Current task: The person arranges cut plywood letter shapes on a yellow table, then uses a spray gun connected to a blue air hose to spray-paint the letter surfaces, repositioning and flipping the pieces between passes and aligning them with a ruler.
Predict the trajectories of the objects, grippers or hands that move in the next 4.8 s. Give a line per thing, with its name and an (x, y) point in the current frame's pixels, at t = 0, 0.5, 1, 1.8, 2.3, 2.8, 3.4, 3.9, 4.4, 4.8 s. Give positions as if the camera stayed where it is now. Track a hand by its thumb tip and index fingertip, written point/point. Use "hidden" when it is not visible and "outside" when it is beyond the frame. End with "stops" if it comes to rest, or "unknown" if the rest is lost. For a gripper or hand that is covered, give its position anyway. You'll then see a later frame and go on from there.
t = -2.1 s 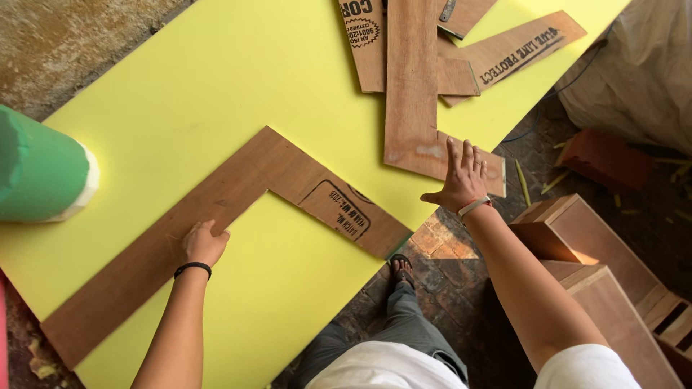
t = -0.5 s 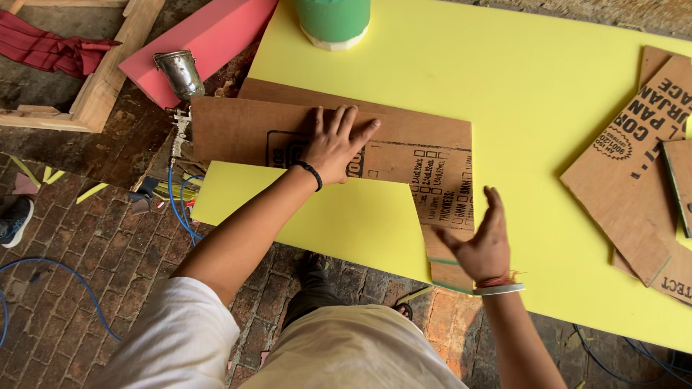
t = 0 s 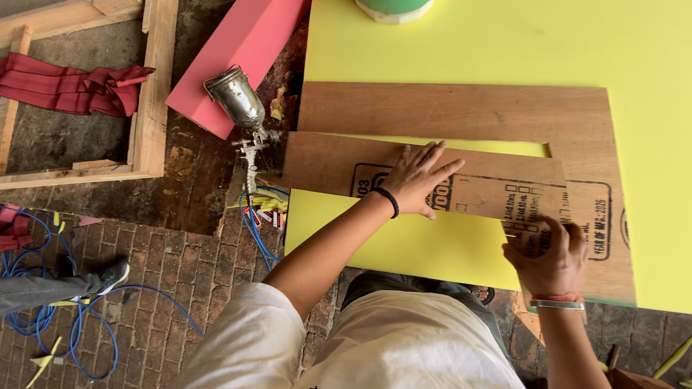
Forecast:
smaller L-shaped plywood piece with ISI stamp: (470, 184) (456, 182) (442, 187) (429, 195) (425, 198) (436, 193) (446, 190) (457, 194) (438, 201) (414, 185)
left hand: (433, 216)/(457, 158) (301, 164)/(299, 165) (300, 170)/(289, 155) (285, 179)/(276, 169) (286, 182)/(279, 174) (300, 176)/(290, 155) (321, 178)/(303, 159) (449, 226)/(458, 193) (500, 246)/(504, 201) (494, 241)/(493, 192)
right hand: (507, 250)/(545, 219) (504, 242)/(535, 214) (500, 233)/(525, 213) (486, 253)/(519, 222) (482, 253)/(515, 221) (492, 246)/(522, 220) (495, 247)/(528, 217) (565, 299)/(591, 311) (523, 301)/(514, 319) (636, 277)/(628, 297)

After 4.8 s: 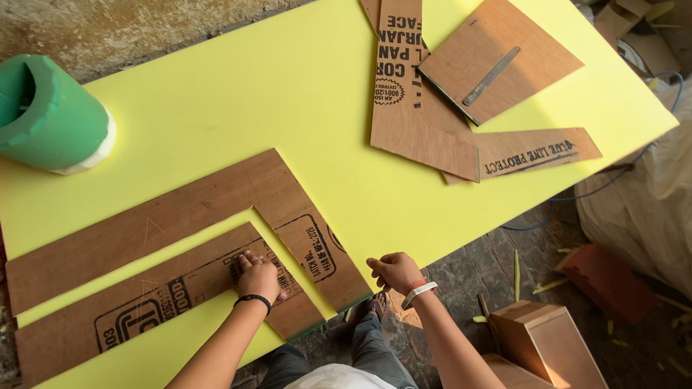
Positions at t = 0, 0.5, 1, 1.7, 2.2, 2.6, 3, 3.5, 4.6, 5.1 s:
smaller L-shaped plywood piece with ISI stamp: (184, 286) (177, 284) (145, 292) stops
trapezoid plywood panel with GLP logo: (500, 59) (500, 59) (500, 59) (543, 37) (516, 44) (460, 43) (316, 79) (262, 90) (247, 196) (247, 196)
steel ruler: (492, 75) (492, 75) (492, 75) (528, 65) (515, 66) (463, 68) (313, 113) (215, 220) hidden hidden
L-shaped plywood piece with bold lettering and ISO seal: (398, 103) (398, 103) (398, 103) (417, 106) (411, 20) (470, 55) stops
L-shaped plywood piece printed GLUE LINE PROTECT: (519, 153) (519, 153) (519, 153) (475, 176) (505, 159) (422, 29) stops
left hand: (279, 291)/(258, 252) (279, 293)/(253, 253) (299, 248)/(286, 235) (400, 142)/(373, 144) (448, 98)/(435, 104) (489, 99)/(485, 100) (423, 208)/(416, 201) (313, 270)/(311, 264) (3, 382)/outside (24, 331)/(28, 344)
right hand: (369, 261)/(376, 278) (364, 261)/(365, 261) (471, 171)/(475, 166) (543, 93)/(542, 96) (556, 86)/(547, 89) (518, 77)/(508, 78) (365, 103)/(375, 109) (319, 128)/(316, 128) (108, 306)/(110, 302) (78, 319)/(84, 314)

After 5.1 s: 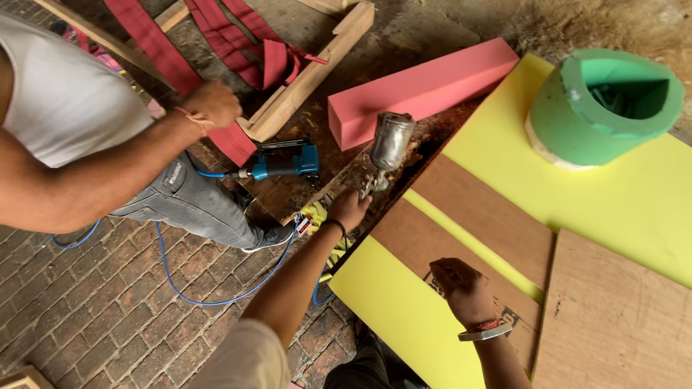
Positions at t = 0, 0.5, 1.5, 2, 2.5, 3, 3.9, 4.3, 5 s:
metal spray gun with cup: (384, 162) (460, 238) outside outside outside outside outside (411, 209) (377, 164)
blue air hose: (317, 294) (367, 388) outside outside outside outside outside (343, 334) (318, 294)
left hand: (372, 197)/(358, 200) (436, 311)/(423, 270) outside outside outside outside outside (370, 252)/(368, 238) (349, 210)/(350, 191)
right hand: (436, 269)/(436, 265) (411, 269)/(434, 244) outside outside outside outside outside/(635, 369) (375, 259)/(402, 225) (438, 287)/(447, 275)

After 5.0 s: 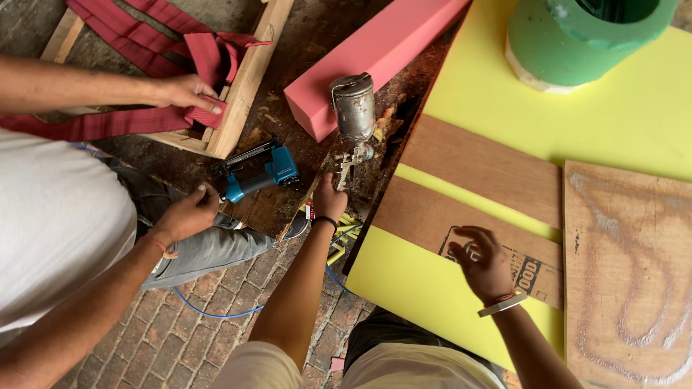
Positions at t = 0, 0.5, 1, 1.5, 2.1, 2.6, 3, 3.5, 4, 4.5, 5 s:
trapezoid plywood panel with GLP logo: (633, 276) (633, 276) (633, 276) (655, 261) outside outside outside outside outside outside outside
metal spray gun with cup: (354, 135) (357, 136) (372, 145) stops
left hand: (338, 189)/(333, 168) (345, 183)/(323, 167) (511, 317)/(511, 304) (555, 315)/(553, 291) outside (664, 303)/(655, 289) (660, 312)/(655, 293) (644, 311)/(641, 292) (623, 362)/(627, 341) outside/(627, 359) outside
right hand: (452, 245)/(458, 230) (564, 288)/(566, 275) (687, 377)/outside (672, 333)/(663, 336) outside outside outside outside outside outside outside

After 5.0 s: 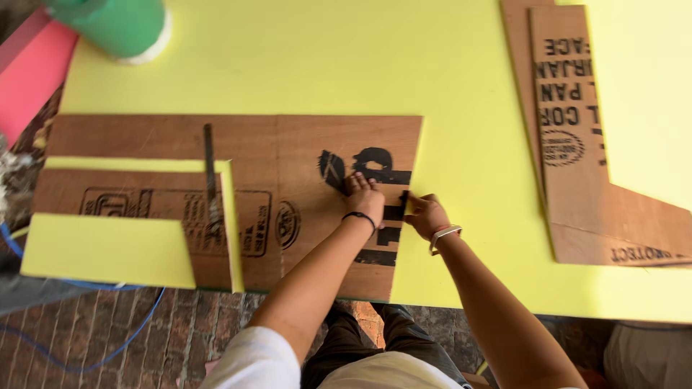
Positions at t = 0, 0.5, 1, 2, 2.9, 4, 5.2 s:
trapezoid plywood panel with GLP logo: (346, 203) (333, 218) stops
steel ruler: (211, 182) (211, 182) (211, 182) (211, 182) (211, 182) (211, 182) (226, 178)
L-shaped plywood piece with bold lettering and ISO seal: (573, 151) (568, 157) (558, 151) (260, 219) (497, 105) (258, 191) (277, 190)
L-shaped plywood piece printed GLUE LINE PROTECT: (616, 251) (668, 264) (657, 262) (381, 215) (206, 87) (186, 106) (202, 109)
left hand: (382, 228)/(369, 173) (362, 210)/(357, 199) (360, 204)/(357, 190) (277, 234)/(284, 229) (218, 151)/(205, 131) (280, 231)/(290, 232) (151, 225)/(159, 225)
right hand: (400, 218)/(405, 189) (532, 201)/(605, 172) (523, 196)/(576, 164) (314, 255)/(295, 195) (501, 184)/(504, 130) (337, 170)/(321, 164) (233, 207)/(261, 193)

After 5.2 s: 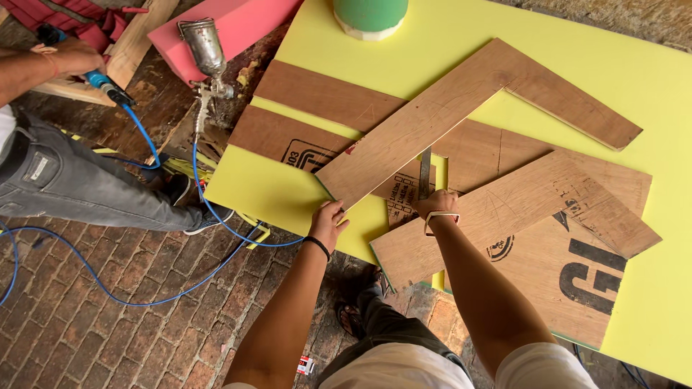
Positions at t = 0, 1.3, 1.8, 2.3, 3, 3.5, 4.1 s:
metal spray gun with cup: (209, 71) (209, 71) (209, 71) (210, 70) (321, 82) (521, 90) (678, 70)
blue air hose: (216, 216) (216, 216) (216, 216) (216, 216) (250, 243) (399, 250) (467, 222)
left hand: (341, 197)/(341, 198) (348, 203)/(352, 208) (312, 191)/(316, 193) (230, 117)/(219, 120) (303, 170)/(303, 143) (338, 247)/(325, 257) (368, 229)/(362, 247)
right hand: (410, 204)/(436, 199) (399, 178)/(397, 178) (388, 196)/(386, 195) (284, 158)/(283, 158) (304, 135)/(332, 122) (487, 127)/(489, 127) (612, 100)/(615, 101)

